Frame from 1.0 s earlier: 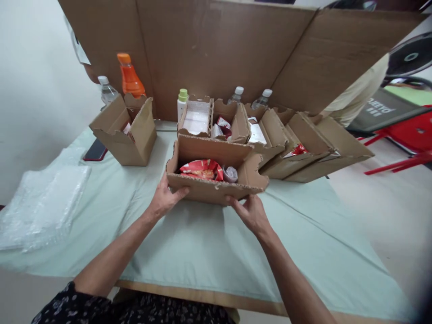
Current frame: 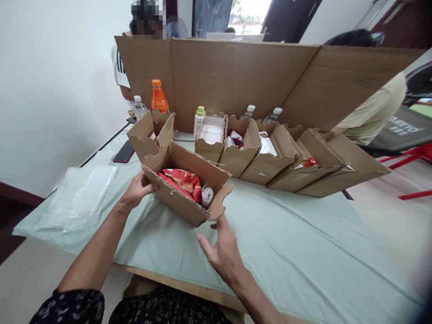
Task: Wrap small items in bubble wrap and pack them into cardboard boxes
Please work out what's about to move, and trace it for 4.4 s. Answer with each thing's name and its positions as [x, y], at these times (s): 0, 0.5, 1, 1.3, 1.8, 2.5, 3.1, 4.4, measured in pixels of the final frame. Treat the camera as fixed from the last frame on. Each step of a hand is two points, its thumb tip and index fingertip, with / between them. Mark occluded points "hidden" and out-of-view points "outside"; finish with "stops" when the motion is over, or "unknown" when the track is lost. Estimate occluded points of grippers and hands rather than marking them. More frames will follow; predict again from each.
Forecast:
cardboard box with red snack bags: [186, 184] [185, 177] [189, 169] [180, 165] [177, 151] [182, 138] stops
left hand: [160, 185]/[158, 169] [174, 201]/[164, 183] [172, 189]/[173, 176] [157, 184]/[167, 177] [169, 174]/[170, 171] [173, 168]/[171, 168] [187, 173]/[188, 168] [165, 231]/[170, 217]
right hand: [200, 231]/[209, 204] [204, 209]/[205, 196] [200, 205]/[200, 201] [194, 199]/[192, 190] [194, 190]/[188, 180] [193, 190]/[188, 182] [193, 189]/[188, 187] [187, 190]/[185, 189]

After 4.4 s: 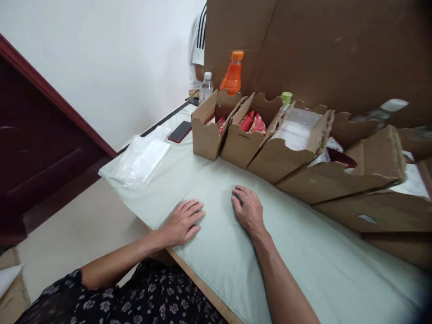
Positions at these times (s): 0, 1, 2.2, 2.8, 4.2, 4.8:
bubble wrap sheet: [149, 162] [146, 152] [223, 195] [222, 195] [237, 224] [248, 239]
left hand: [198, 226]/[207, 216] [140, 166]/[143, 167] [208, 204]/[213, 198] [208, 201]/[212, 193] [230, 227]/[232, 217] [238, 251]/[247, 239]
right hand: [233, 195]/[230, 192] [236, 194]/[231, 193] [245, 194]/[244, 188] [244, 195]/[241, 188] [270, 240]/[263, 225] [290, 266]/[294, 252]

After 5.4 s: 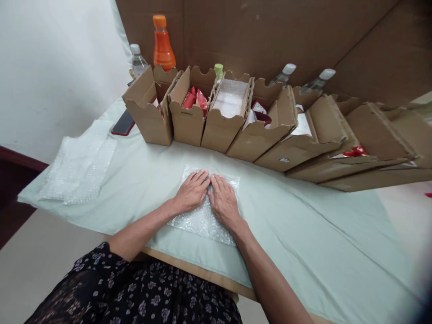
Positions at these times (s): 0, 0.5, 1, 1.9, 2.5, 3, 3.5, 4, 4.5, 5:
left hand: [204, 189]/[212, 178] [203, 192]/[206, 179] [201, 214]/[205, 198] [198, 245]/[200, 216] [196, 220]/[198, 219] [182, 215]/[185, 217] [185, 208]/[182, 213] [188, 198]/[183, 203] [190, 194]/[181, 200] [189, 191]/[186, 197]
right hand: [209, 190]/[208, 175] [219, 197]/[222, 182] [208, 211]/[209, 196] [210, 241]/[206, 229] [207, 248]/[208, 222] [232, 229]/[230, 227] [234, 223]/[233, 222] [238, 221]/[236, 221] [237, 210]/[239, 219] [238, 211]/[240, 209]

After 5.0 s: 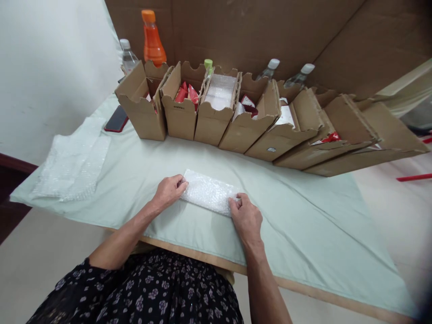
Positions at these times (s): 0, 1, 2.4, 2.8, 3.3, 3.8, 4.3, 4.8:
bubble wrap sheet: [209, 192] [210, 192] [202, 189] [191, 188] [190, 185] stops
left hand: [185, 183]/[182, 189] [182, 180]/[179, 176] [178, 180]/[187, 180] [177, 196]/[188, 193] [186, 208]/[189, 201] [187, 214]/[191, 207] [186, 206]/[191, 206] [187, 208]/[191, 206]
right hand: [231, 199]/[233, 197] [236, 199]/[238, 198] [220, 207]/[218, 200] [214, 215]/[208, 206] [205, 209]/[198, 206] [204, 210]/[197, 208] [202, 210]/[199, 205] [203, 208]/[198, 204]

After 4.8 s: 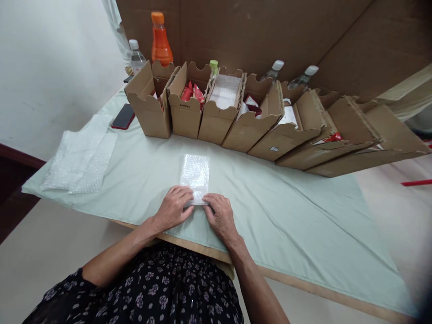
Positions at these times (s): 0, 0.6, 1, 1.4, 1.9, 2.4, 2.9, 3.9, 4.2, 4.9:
bubble wrap sheet: [196, 180] [198, 179] [198, 179] [198, 179] [198, 179] [200, 183] [200, 182] [199, 185] [200, 187] [204, 192]
left hand: [191, 204]/[195, 202] [192, 203]/[195, 202] [194, 197]/[193, 200] [194, 196]/[193, 199] [194, 196]/[193, 199] [196, 201]/[194, 204] [197, 195]/[194, 196] [194, 197]/[195, 195] [195, 190]/[197, 186] [207, 190]/[212, 186]
right hand: [206, 204]/[201, 200] [209, 202]/[206, 200] [209, 201]/[206, 198] [207, 204]/[205, 191] [207, 203]/[205, 193] [206, 202]/[204, 192] [203, 211]/[197, 202] [203, 204]/[199, 195] [204, 204]/[199, 199] [207, 199]/[200, 194]

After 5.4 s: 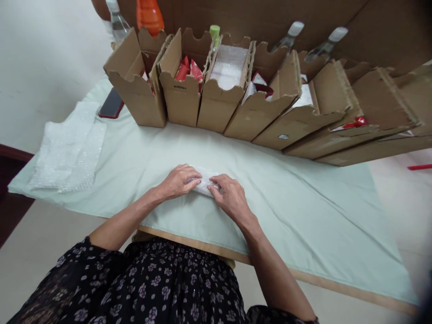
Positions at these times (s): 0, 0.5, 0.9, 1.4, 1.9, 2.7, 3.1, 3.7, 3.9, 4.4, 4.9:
cardboard box with red and pink snack packets: [138, 79] [138, 79] [138, 79] [138, 79] [145, 81] [179, 120] [207, 126] [216, 125] [219, 127] [227, 141] hidden
bubble wrap sheet: [205, 183] [203, 180] [208, 171] [210, 164] [211, 169] [234, 182] [244, 189] [284, 169] [281, 92] [230, 91] hidden
left hand: [198, 181]/[201, 181] [201, 170]/[203, 168] [198, 177]/[203, 168] [208, 193]/[206, 165] [138, 92]/[142, 77] [220, 112]/[222, 118] unknown
right hand: [210, 185]/[207, 181] [207, 185]/[204, 175] [219, 173]/[221, 164] [199, 172]/[201, 172] [207, 171]/[203, 170] [229, 188]/[222, 183] [241, 195]/[234, 191] [277, 180]/[267, 165] [279, 102]/[272, 98] [232, 88]/[227, 92] unknown

